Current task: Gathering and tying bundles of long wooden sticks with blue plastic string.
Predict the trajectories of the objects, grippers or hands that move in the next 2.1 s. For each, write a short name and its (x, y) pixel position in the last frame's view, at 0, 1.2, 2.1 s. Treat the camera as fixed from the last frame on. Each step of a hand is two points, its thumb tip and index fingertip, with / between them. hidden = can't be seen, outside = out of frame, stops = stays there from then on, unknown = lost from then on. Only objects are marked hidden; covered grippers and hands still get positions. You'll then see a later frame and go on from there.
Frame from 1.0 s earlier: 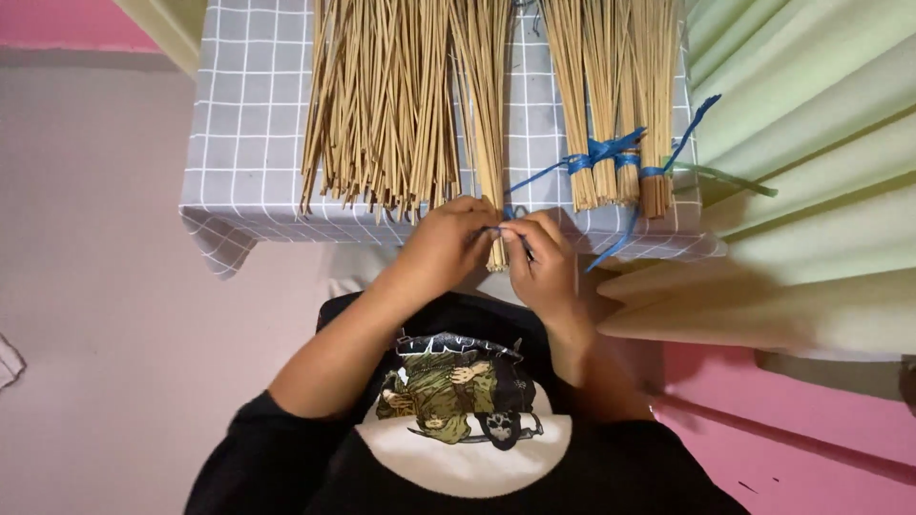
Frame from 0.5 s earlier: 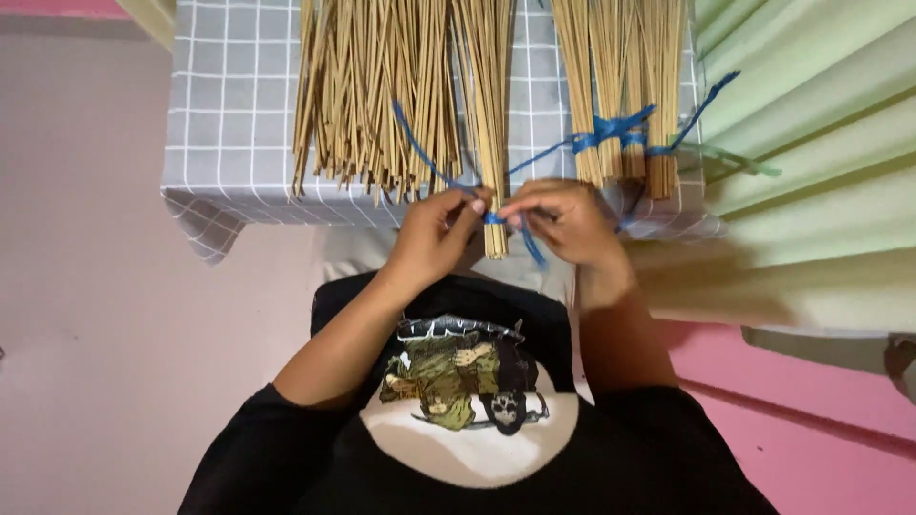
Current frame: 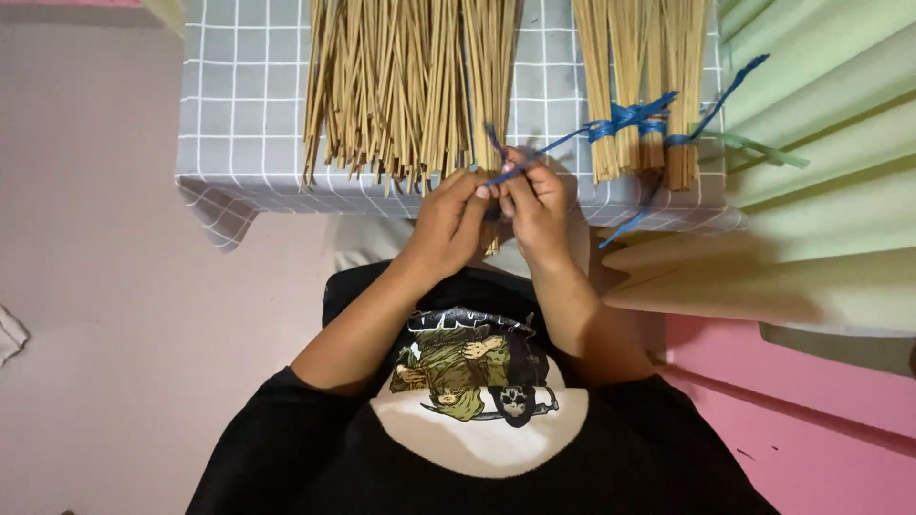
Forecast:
bundle of wooden sticks: (490, 114) (500, 144) (519, 117)
blue plastic string: (498, 180) (501, 214) (527, 212)
left hand: (483, 185)/(497, 198) (468, 190)/(459, 147) (482, 216)/(486, 202)
right hand: (511, 169)/(505, 157) (541, 220)/(537, 214) (578, 231)/(566, 208)

